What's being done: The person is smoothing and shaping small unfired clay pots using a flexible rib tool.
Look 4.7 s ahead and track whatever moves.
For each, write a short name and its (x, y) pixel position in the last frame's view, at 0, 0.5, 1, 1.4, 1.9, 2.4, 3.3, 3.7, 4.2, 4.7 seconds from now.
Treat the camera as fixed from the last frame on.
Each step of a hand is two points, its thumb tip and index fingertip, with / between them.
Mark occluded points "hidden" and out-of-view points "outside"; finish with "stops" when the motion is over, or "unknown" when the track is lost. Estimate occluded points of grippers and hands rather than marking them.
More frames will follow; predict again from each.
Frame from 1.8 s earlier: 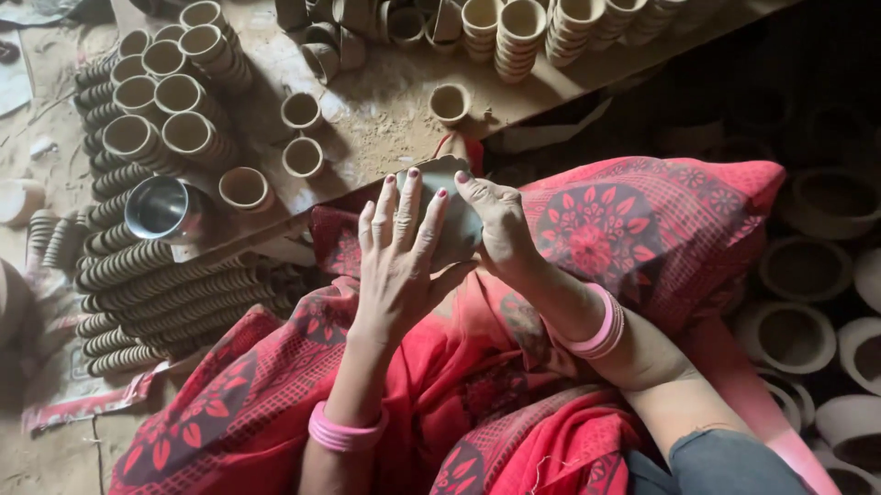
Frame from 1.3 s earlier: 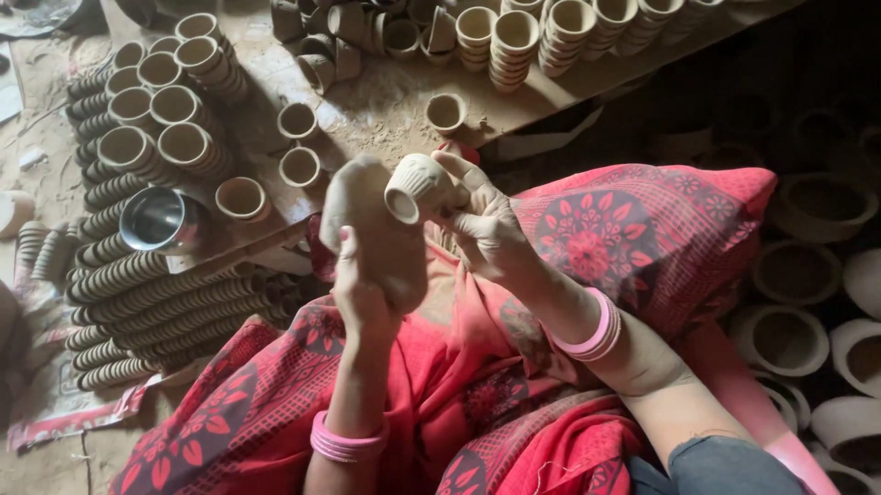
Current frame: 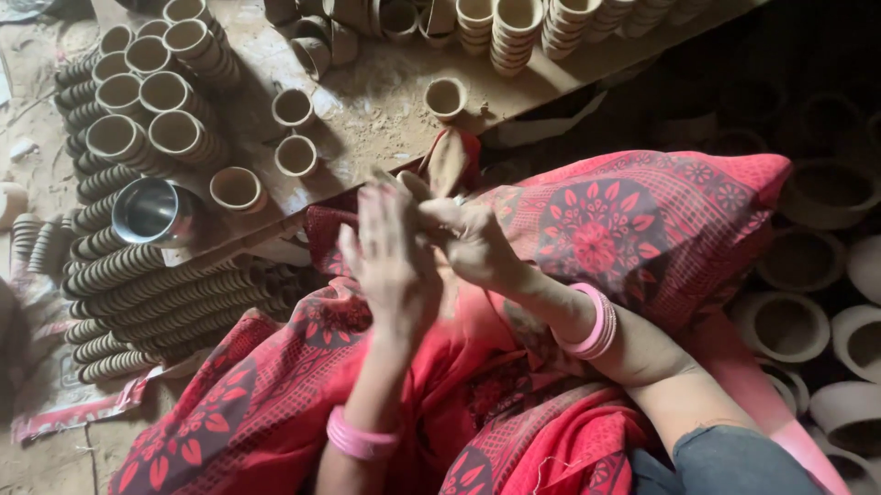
flat clay-coated flexible rib tool: (390, 190) (389, 187) (365, 223) (349, 200) (382, 250) (371, 211) (375, 184) (385, 180) (385, 203) (341, 219)
small unfired clay cup: (418, 203) (417, 200) (403, 218) (387, 251) (397, 222) (402, 238) (420, 194) (421, 200) (417, 190) (411, 204)
left hand: (417, 234)/(389, 190) (401, 220)/(373, 179) (347, 217)/(373, 197) (363, 200)/(359, 165) (341, 207)/(377, 181) (388, 213)/(368, 170) (427, 231)/(404, 185) (415, 227)/(402, 186) (416, 235)/(407, 199) (342, 229)/(331, 184)
right hand: (415, 231)/(405, 213) (429, 231)/(417, 213) (419, 245)/(403, 221) (408, 260)/(389, 251) (408, 254)/(391, 238) (419, 259)/(405, 243) (430, 225)/(415, 207) (423, 219)/(413, 202) (430, 214)/(419, 198) (436, 231)/(423, 209)

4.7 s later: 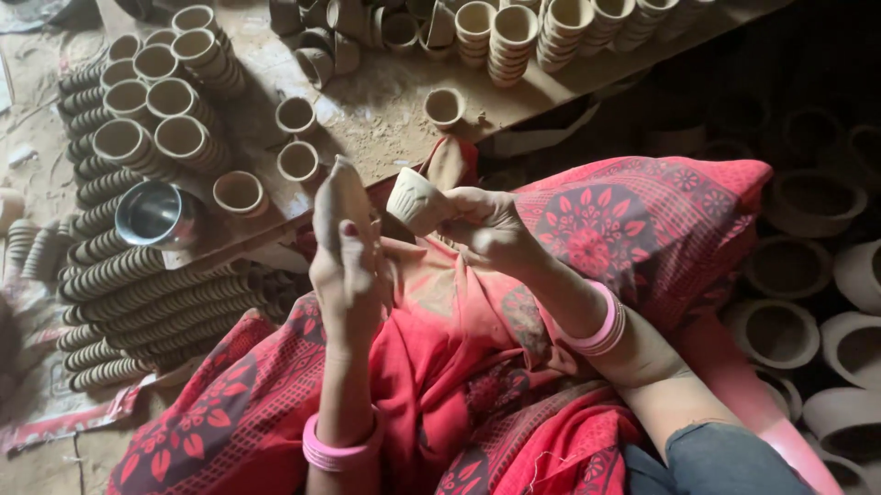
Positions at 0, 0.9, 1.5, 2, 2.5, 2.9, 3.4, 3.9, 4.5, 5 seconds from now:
flat clay-coated flexible rib tool: (350, 213) (396, 194) (406, 202) (388, 191) (379, 235) (378, 244) (365, 212) (409, 226) (350, 208) (376, 228)
small unfired clay cup: (417, 202) (411, 236) (443, 206) (416, 222) (406, 223) (400, 209) (418, 200) (420, 202) (397, 213) (417, 205)
left hand: (351, 223)/(341, 179) (368, 207)/(394, 186) (412, 217)/(402, 179) (379, 217)/(378, 184) (349, 211)/(378, 182) (338, 214)/(365, 187) (389, 229)/(365, 184) (416, 217)/(375, 172) (324, 200)/(339, 176) (342, 215)/(371, 176)
right hand: (441, 230)/(429, 207) (424, 259)/(410, 234) (435, 238)/(418, 207) (425, 250)/(410, 235) (431, 246)/(418, 226) (429, 220)/(420, 175) (432, 220)/(420, 205) (427, 231)/(409, 212) (430, 239)/(413, 228) (429, 226)/(416, 205)

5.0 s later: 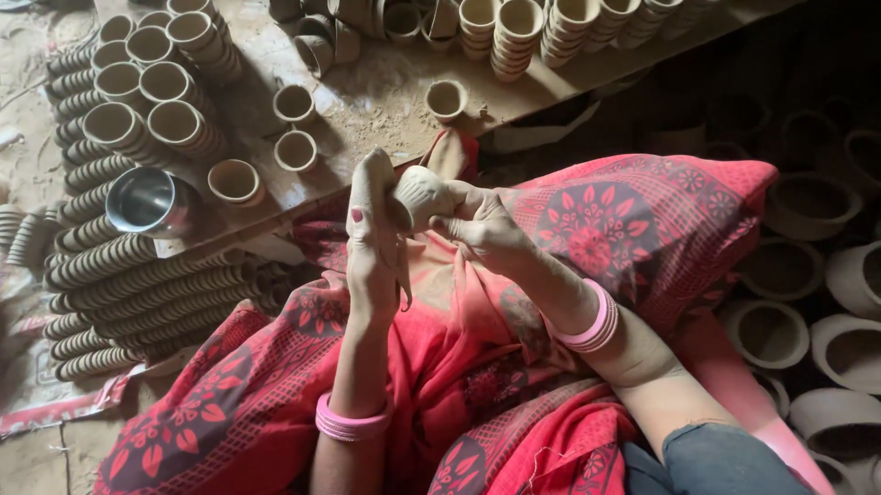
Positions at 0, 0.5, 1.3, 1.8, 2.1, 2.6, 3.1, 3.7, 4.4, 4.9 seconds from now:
flat clay-coated flexible rib tool: (381, 220) (370, 196) (347, 200) (393, 196) (399, 197) (411, 177) (424, 202) (415, 179) (393, 219) (419, 171)
small unfired clay cup: (423, 198) (407, 216) (400, 220) (416, 200) (418, 198) (431, 201) (434, 187) (439, 200) (424, 210) (445, 198)
left hand: (347, 206)/(376, 167) (386, 188)/(358, 146) (333, 184)/(335, 161) (390, 202)/(392, 161) (416, 211)/(395, 164) (425, 211)/(418, 172) (444, 220)/(440, 187) (426, 215)/(422, 178) (374, 206)/(393, 187) (439, 218)/(430, 177)
right hand: (433, 219)/(421, 197) (428, 231)/(412, 218) (427, 222)/(411, 217) (433, 218)/(420, 199) (436, 221)/(421, 198) (438, 221)/(424, 198) (443, 210)/(430, 186) (445, 220)/(427, 197) (439, 237)/(425, 214) (444, 220)/(433, 208)

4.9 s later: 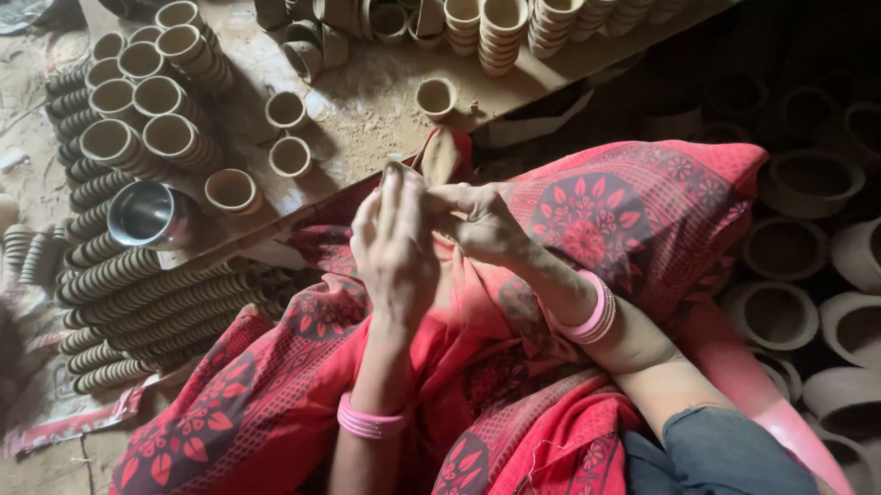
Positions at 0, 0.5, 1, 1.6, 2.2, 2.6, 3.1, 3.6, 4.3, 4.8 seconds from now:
flat clay-coated flexible rib tool: (396, 176) (380, 223) (396, 203) (382, 247) (382, 206) (395, 272) (398, 191) (388, 250) (391, 242) (392, 240)
small unfired clay cup: (427, 201) (403, 221) (415, 203) (403, 222) (409, 226) (399, 231) (410, 250) (425, 223) (457, 209) (494, 212)
left hand: (420, 222)/(407, 181) (377, 216)/(378, 187) (413, 230)/(391, 190) (383, 215)/(374, 183) (394, 219)/(378, 183) (366, 214)/(384, 199) (361, 219)/(409, 210) (353, 223)/(384, 192) (346, 228)/(381, 203) (352, 229)/(376, 202)
right hand: (427, 223)/(416, 212) (428, 242)/(406, 224) (425, 234)/(414, 225) (430, 240)/(410, 224) (431, 235)/(416, 225) (429, 252)/(411, 236) (419, 282)/(416, 205) (419, 251)/(436, 177) (469, 234)/(464, 173) (464, 225)/(476, 184)

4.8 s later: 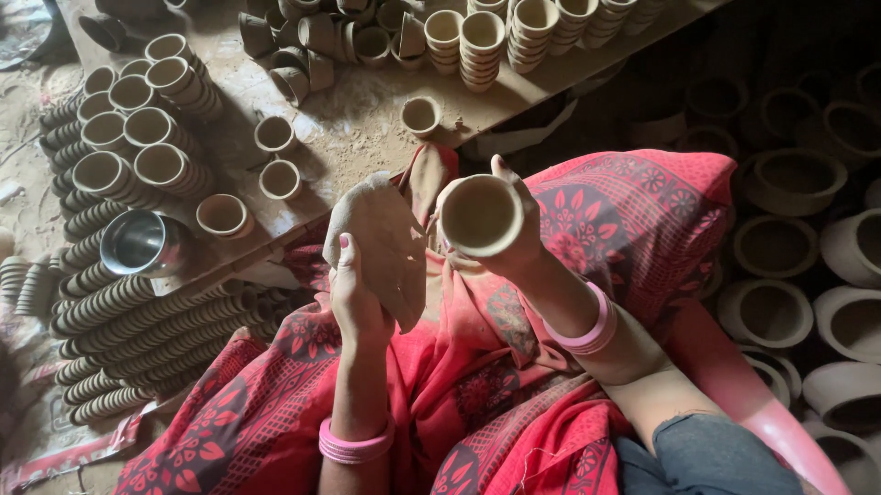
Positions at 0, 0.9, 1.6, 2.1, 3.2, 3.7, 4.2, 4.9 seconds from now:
flat clay-coated flexible rib tool: (381, 247) (439, 240) (435, 257) (385, 237) (377, 240) (377, 254) (377, 273) (370, 254)
small unfired clay cup: (480, 216) hidden hidden hidden (404, 297) hidden hidden (437, 229)
left hand: (341, 238)/(364, 211) (494, 273)/(470, 221) (474, 273)/(471, 237) (444, 264)/(429, 232) (352, 225)/(351, 194) (410, 241)/(403, 211) (440, 254)/(434, 216) (340, 233)/(356, 217)
right hand: (451, 230)/(462, 188) (427, 211)/(406, 234) (401, 247)/(410, 251) (411, 264)/(406, 260) (400, 283)/(402, 267) (404, 277)/(398, 261) (409, 280)/(405, 274) (413, 255)/(428, 206)

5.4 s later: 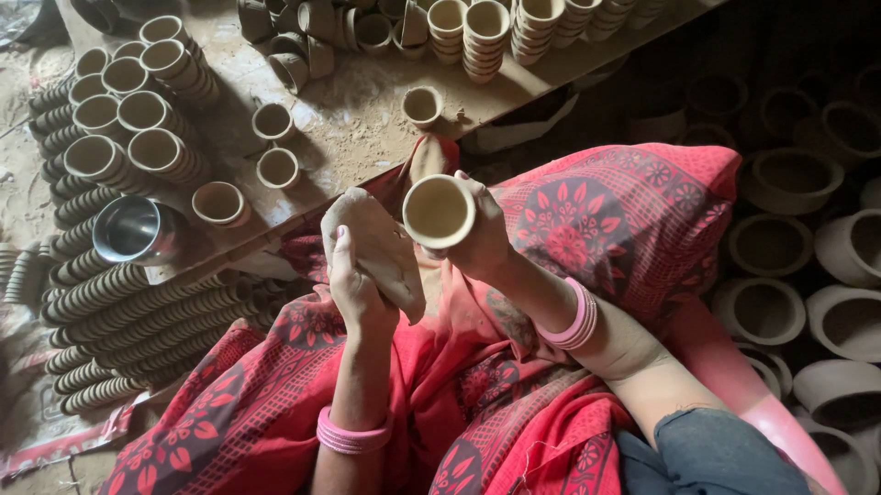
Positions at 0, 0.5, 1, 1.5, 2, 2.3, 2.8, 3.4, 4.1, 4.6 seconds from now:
flat clay-coated flexible rib tool: (377, 250) (383, 255) (386, 259) (383, 260) (382, 260) (377, 261) (400, 232) (414, 213) (365, 243) (366, 243)
small unfired clay cup: (439, 212) (408, 195) (404, 210) (404, 219) (402, 219) (396, 220) (409, 202) (416, 195) hidden hidden
left hand: (339, 232)/(350, 207) (338, 234)/(363, 209) (335, 237)/(366, 201) (332, 239)/(357, 200) (332, 241)/(359, 200) (332, 241)/(351, 199) (404, 236)/(378, 196) (425, 233)/(395, 192) (334, 236)/(358, 212) (332, 236)/(358, 213)
right hand: (430, 217)/(436, 193) (442, 198)/(420, 172) (425, 237)/(412, 173) (405, 256)/(411, 178) (401, 254)/(415, 180) (397, 256)/(405, 212) (408, 230)/(395, 205) (418, 226)/(404, 207) outside/(593, 8) (397, 194)/(380, 184)

